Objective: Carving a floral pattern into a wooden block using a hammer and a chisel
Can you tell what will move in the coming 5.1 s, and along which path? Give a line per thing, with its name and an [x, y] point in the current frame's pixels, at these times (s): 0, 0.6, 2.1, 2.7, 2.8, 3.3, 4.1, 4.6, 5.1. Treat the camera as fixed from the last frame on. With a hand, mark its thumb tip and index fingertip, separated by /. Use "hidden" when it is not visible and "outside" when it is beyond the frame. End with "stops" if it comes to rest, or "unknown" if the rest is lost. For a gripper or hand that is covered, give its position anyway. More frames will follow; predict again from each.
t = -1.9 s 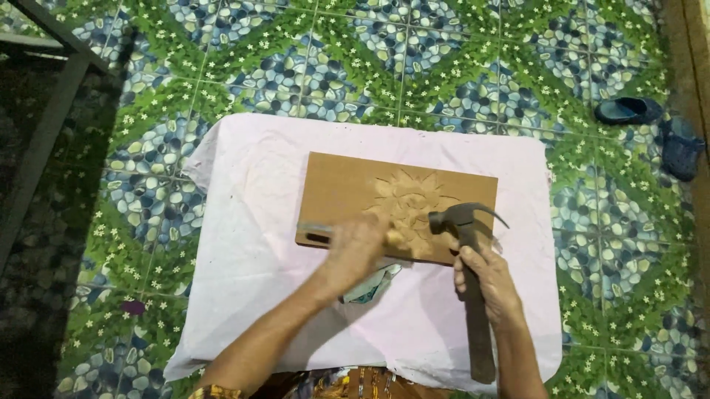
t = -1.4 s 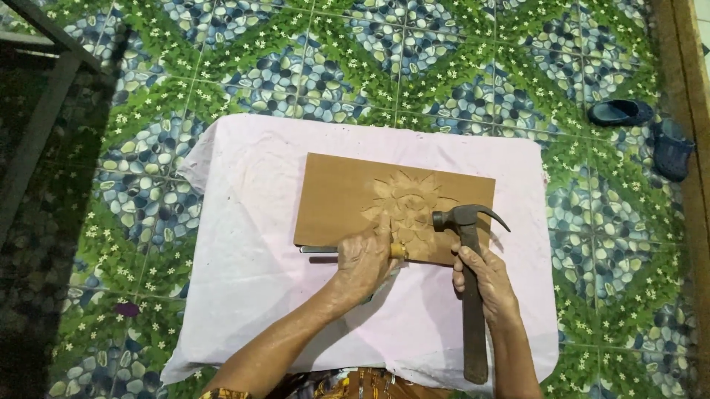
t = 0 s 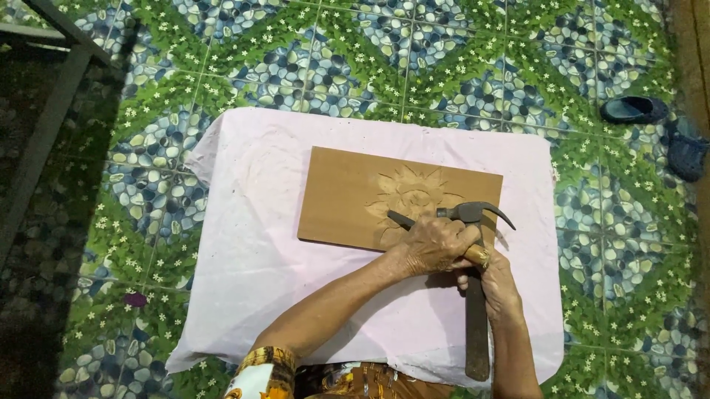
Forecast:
claw hammer with dark handle: [475, 277] [474, 279] [494, 334] [492, 336] [509, 332] [489, 329] [491, 255] stops
chisel with wooden handle: [439, 237] [439, 238] [432, 239] [428, 236] [427, 235] [427, 229] [316, 270] [305, 265] [304, 266]
left hand: [474, 260]/[467, 237] [468, 253]/[459, 237] [452, 240]/[438, 236] [447, 242]/[439, 231] [447, 242]/[439, 231] [441, 230]/[441, 222] [345, 257]/[337, 259] [325, 256]/[323, 252] [325, 255]/[322, 255]
right hand: [466, 257]/[466, 253] [473, 246]/[461, 259] [500, 313]/[494, 317] [491, 315]/[489, 309] [504, 313]/[501, 305] [484, 312]/[481, 305] [456, 235]/[476, 225] [372, 215]/[377, 207] [371, 208]/[381, 211]

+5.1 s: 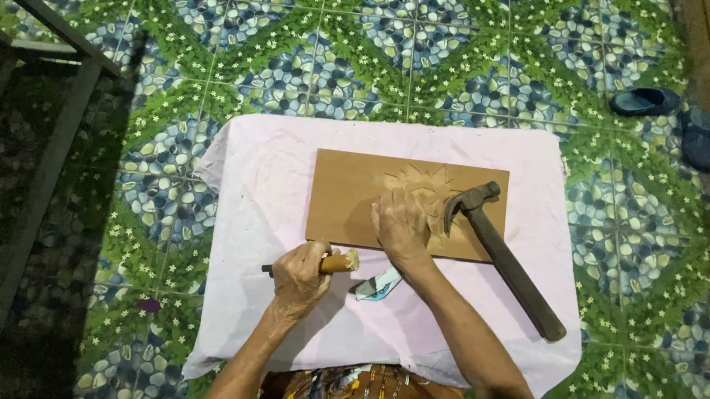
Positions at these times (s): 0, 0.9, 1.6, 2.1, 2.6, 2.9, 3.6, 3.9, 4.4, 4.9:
claw hammer with dark handle: [501, 254] [501, 254] [500, 249] [487, 281] [486, 282] [485, 285] [512, 351] [498, 339] [510, 332] [499, 338]
chisel with wooden handle: [311, 265] [288, 244] [300, 238] [441, 267] [438, 253] [432, 251] stops
left hand: [332, 254]/[328, 253] [308, 250]/[303, 225] [315, 246]/[321, 226] [481, 281]/[455, 265] [472, 270]/[450, 254] [466, 270]/[442, 252] [456, 245]/[445, 245] [455, 242]/[444, 242] [456, 241]/[445, 241] [460, 245]/[442, 246]
right hand: [376, 205]/[386, 207] [455, 236]/[484, 215] [469, 236]/[492, 229] [480, 264]/[472, 260] [478, 262]/[470, 261] [478, 265]/[472, 262] [495, 346]/[495, 334] [481, 338]/[480, 329] [488, 330]/[488, 322] [482, 336]/[483, 331]

